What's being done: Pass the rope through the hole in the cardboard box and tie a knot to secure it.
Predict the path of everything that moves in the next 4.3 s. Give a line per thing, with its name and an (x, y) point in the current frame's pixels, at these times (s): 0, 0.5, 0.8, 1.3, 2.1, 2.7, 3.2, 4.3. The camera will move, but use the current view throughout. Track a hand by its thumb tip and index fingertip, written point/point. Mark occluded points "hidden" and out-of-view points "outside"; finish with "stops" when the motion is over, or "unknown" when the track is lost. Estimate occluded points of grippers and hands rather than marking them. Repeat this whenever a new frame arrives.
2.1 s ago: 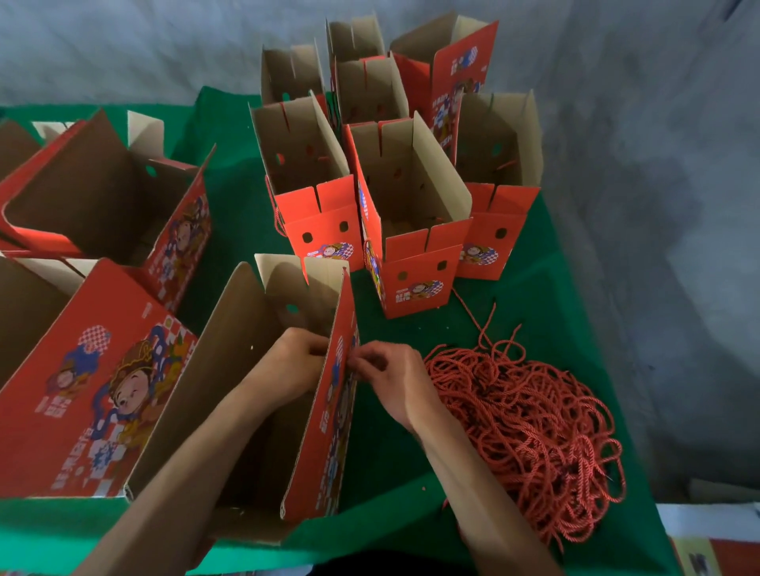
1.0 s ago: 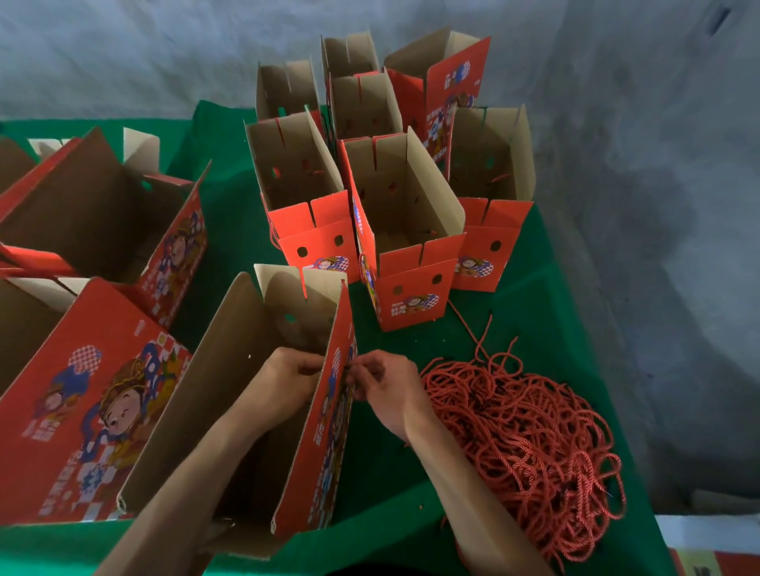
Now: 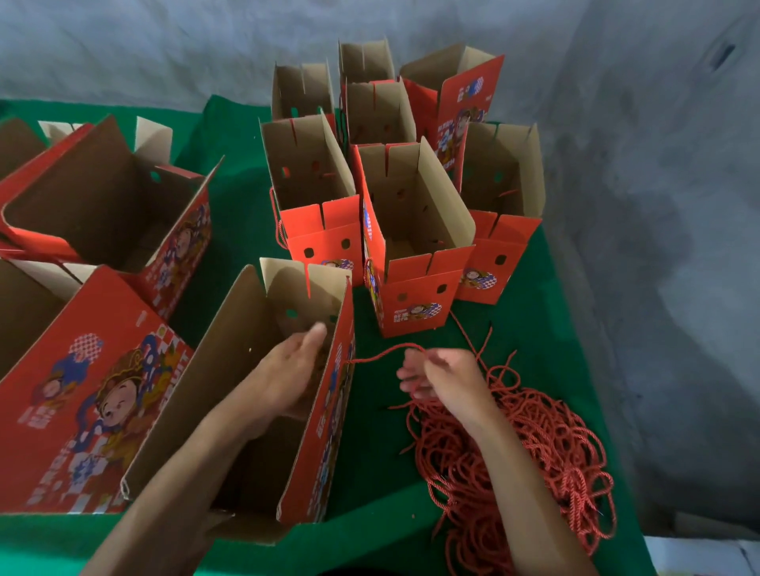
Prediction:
red printed cardboard box: (259, 399) (258, 394) (258, 386) (257, 379) (268, 374) (270, 379) (279, 381) (268, 388)
short red rope: (404, 347) (395, 381) (384, 390) (346, 433) (346, 374) (344, 381) hidden hidden
left hand: (324, 328)/(333, 341) (333, 392)/(337, 382) (322, 370)/(322, 356) (303, 353)/(304, 374) (321, 418)/(325, 398) (262, 352)/(298, 330) (225, 315)/(241, 313) (340, 366)/(361, 377)
right hand: (409, 354)/(405, 367) (401, 394)/(416, 372) (367, 426)/(367, 414) (338, 421)/(339, 416) (336, 405)/(334, 403) (389, 420)/(392, 420) (382, 404)/(383, 406) (389, 376)/(388, 383)

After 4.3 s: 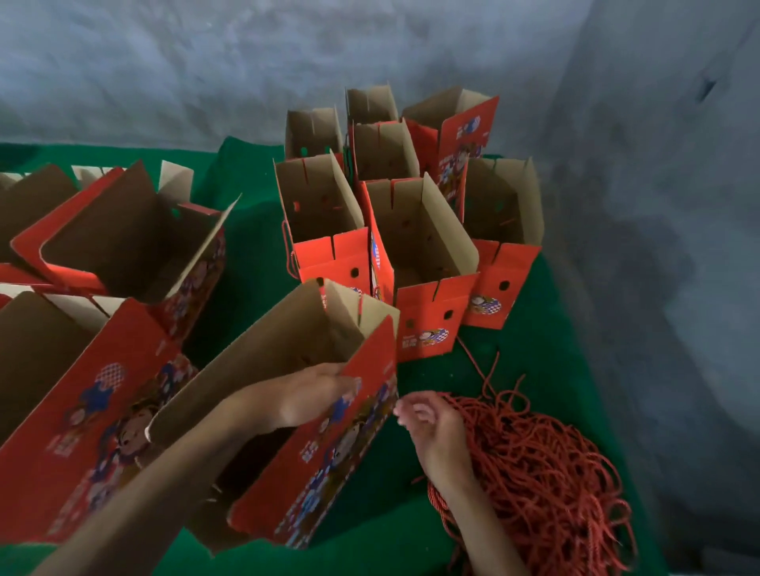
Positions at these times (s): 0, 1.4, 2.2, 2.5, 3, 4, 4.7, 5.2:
red printed cardboard box: (285, 413) (278, 410) (281, 396) (282, 396) (282, 398) (284, 393) (284, 394) (305, 372)
short red rope: (406, 410) (397, 409) (391, 423) (376, 438) (377, 439) (361, 388) (358, 382) (369, 362)
left hand: (354, 391)/(374, 402) (337, 360)/(332, 370) (349, 389)/(354, 385) (346, 375)/(345, 404) (332, 368)/(335, 399) (331, 345)/(349, 390) (333, 429)/(332, 402) (356, 366)/(368, 330)
right hand: (400, 402)/(399, 408) (404, 422)/(411, 435) (406, 417)/(413, 412) (382, 443)/(396, 463) (402, 414)/(408, 429) (344, 424)/(349, 421) (324, 463)/(339, 397) (320, 474)/(353, 377)

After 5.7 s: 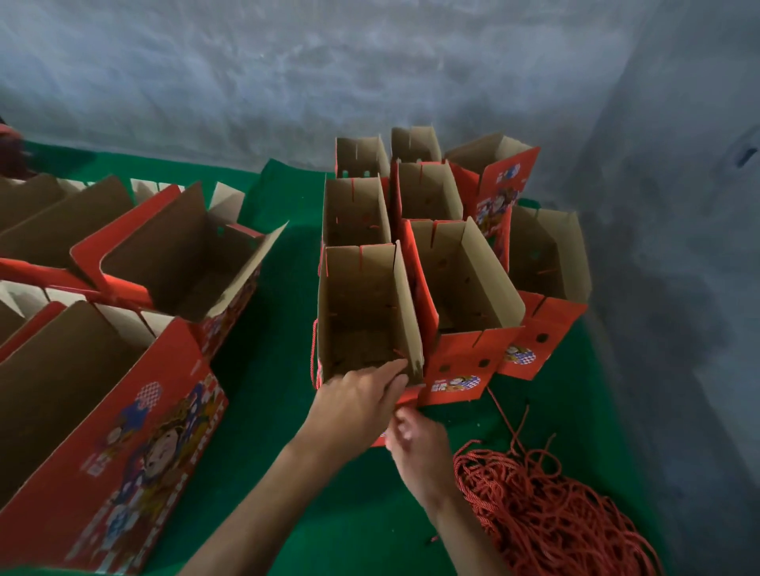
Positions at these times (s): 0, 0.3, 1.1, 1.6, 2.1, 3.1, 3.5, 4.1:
red printed cardboard box: (366, 338) (363, 316) (352, 287) stops
red printed cardboard box: (95, 439) (95, 439) (33, 440) (162, 441) (315, 483) (290, 485) (287, 483) (295, 466)
short red rope: hidden hidden hidden hidden hidden (416, 474) (397, 456) (391, 459)
left hand: (403, 374)/(405, 357) (381, 354)/(390, 339) (192, 361)/(162, 307) (263, 358)/(258, 356) (413, 401)/(416, 403) (373, 421)/(369, 438) (376, 422)/(374, 452) (379, 469)/(383, 461)
right hand: (385, 413)/(388, 433) (366, 402)/(365, 385) (284, 383)/(283, 356) (265, 369)/(273, 345) (404, 390)/(392, 380) (405, 473)/(402, 473) (396, 448)/(390, 458) (391, 461)/(388, 445)

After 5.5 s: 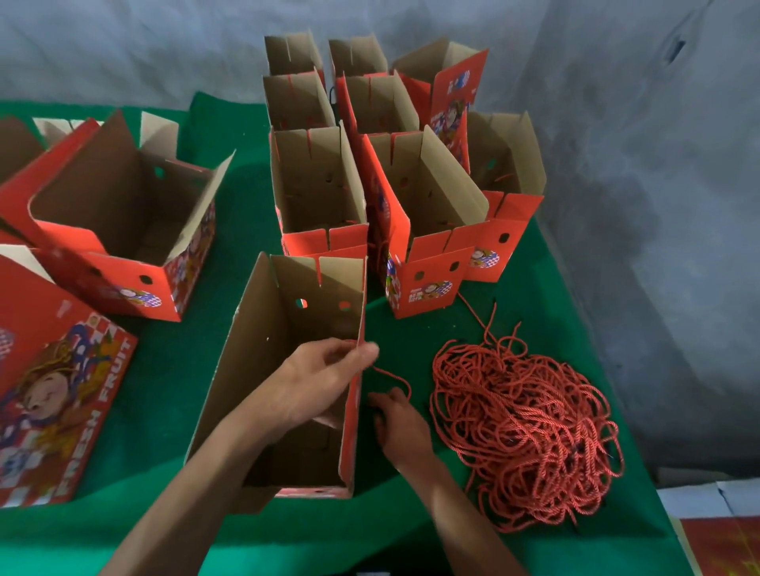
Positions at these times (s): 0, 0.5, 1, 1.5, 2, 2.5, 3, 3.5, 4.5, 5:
red printed cardboard box: (291, 380) (266, 378) (266, 379) (277, 370) (285, 371) (314, 372) (284, 355) (296, 378) (292, 379) (286, 371)
short red rope: (404, 385) (370, 372) (366, 370) (367, 380) (360, 381) hidden hidden hidden hidden hidden
short red rope: hidden hidden hidden hidden hidden hidden (427, 392) (390, 359) (411, 356) (418, 385)
left hand: (375, 346)/(372, 354) (309, 372)/(317, 382) (333, 350)/(343, 386) (337, 410)/(331, 393) (275, 356)/(315, 327) (250, 346)/(261, 314) (345, 361)/(337, 363) (381, 371)/(387, 333) (369, 303)/(372, 323) (352, 367)/(347, 376)
right hand: (378, 412)/(367, 398) (362, 402)/(360, 403) (347, 415)/(345, 414) (354, 411)/(349, 417) (429, 401)/(423, 400) (413, 381)/(406, 375) (419, 374)/(415, 371) (385, 356)/(382, 359) (423, 350)/(421, 378) (426, 370)/(432, 357)

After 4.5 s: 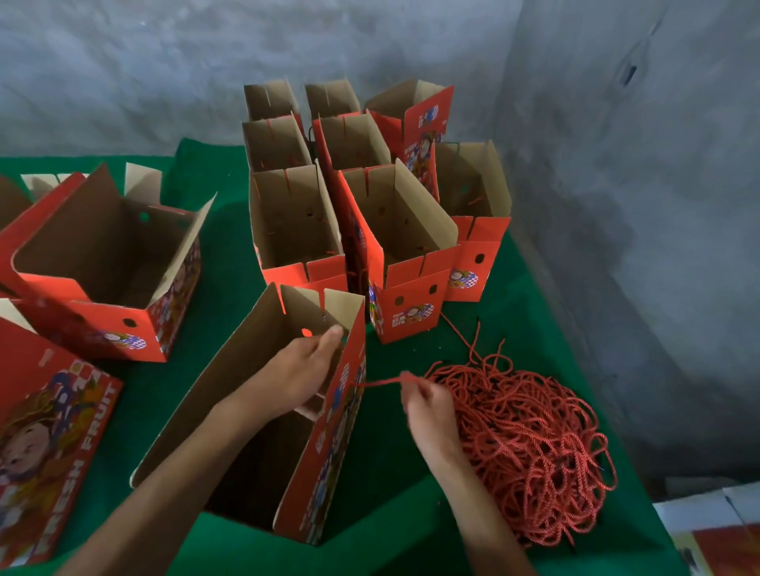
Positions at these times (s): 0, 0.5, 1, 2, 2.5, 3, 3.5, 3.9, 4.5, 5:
red printed cardboard box: (271, 413) (265, 406) (268, 397) (261, 386) (266, 389) (260, 395) (252, 394) (238, 391) (243, 386) (289, 365)
short red rope: (392, 381) (403, 411) (388, 420) (356, 378) (357, 380) (354, 393) (343, 391) (335, 379) (329, 372) hidden
left hand: (344, 333)/(350, 351) (330, 397)/(328, 406) (324, 371)/(331, 397) (304, 325)/(321, 347) (312, 327)/(328, 359) (321, 417)/(318, 421) (321, 427)/(317, 404) (313, 430)/(313, 430) (306, 368)/(314, 380) (354, 350)/(354, 332)
right hand: (404, 375)/(403, 404) (410, 394)/(416, 381) (355, 482)/(359, 486) (335, 409)/(332, 431) (333, 415)/(333, 435) (321, 425)/(325, 445) (314, 428)/(315, 456) (303, 439)/(313, 444) (289, 469)/(309, 422) (320, 441)/(349, 432)

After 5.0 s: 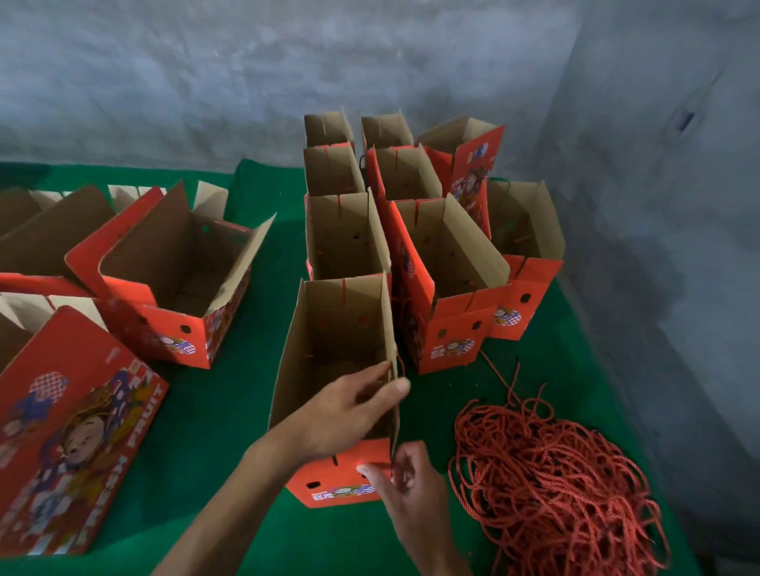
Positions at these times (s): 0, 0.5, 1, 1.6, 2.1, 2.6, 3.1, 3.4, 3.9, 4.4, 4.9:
red printed cardboard box: (338, 390) (339, 390) (348, 395) (263, 405) (254, 390) (284, 339) (291, 327) (302, 326) (285, 331) (278, 335) (288, 328)
red printed cardboard box: (180, 276) (180, 276) (180, 276) (180, 276) (180, 276) (180, 276) (203, 251) (209, 249) (166, 256) (148, 261) (165, 254)
left hand: (409, 384)/(403, 364) (406, 395)/(400, 344) (362, 368)/(346, 318) (208, 403)/(209, 327) (195, 389)/(188, 344) (241, 320)/(243, 307) (211, 271)/(230, 231) (212, 258)/(230, 239) (168, 279)/(180, 265) (216, 300)/(199, 272) (224, 289)/(211, 253)
right hand: (361, 472)/(389, 465) (351, 470)/(381, 423) (362, 476)/(393, 397) (299, 489)/(323, 405) (287, 466)/(310, 421) (297, 407)/(324, 417) (307, 396)/(327, 403) (323, 391)/(333, 396) (281, 413)/(288, 408) (261, 411)/(281, 427) (262, 404)/(289, 425)

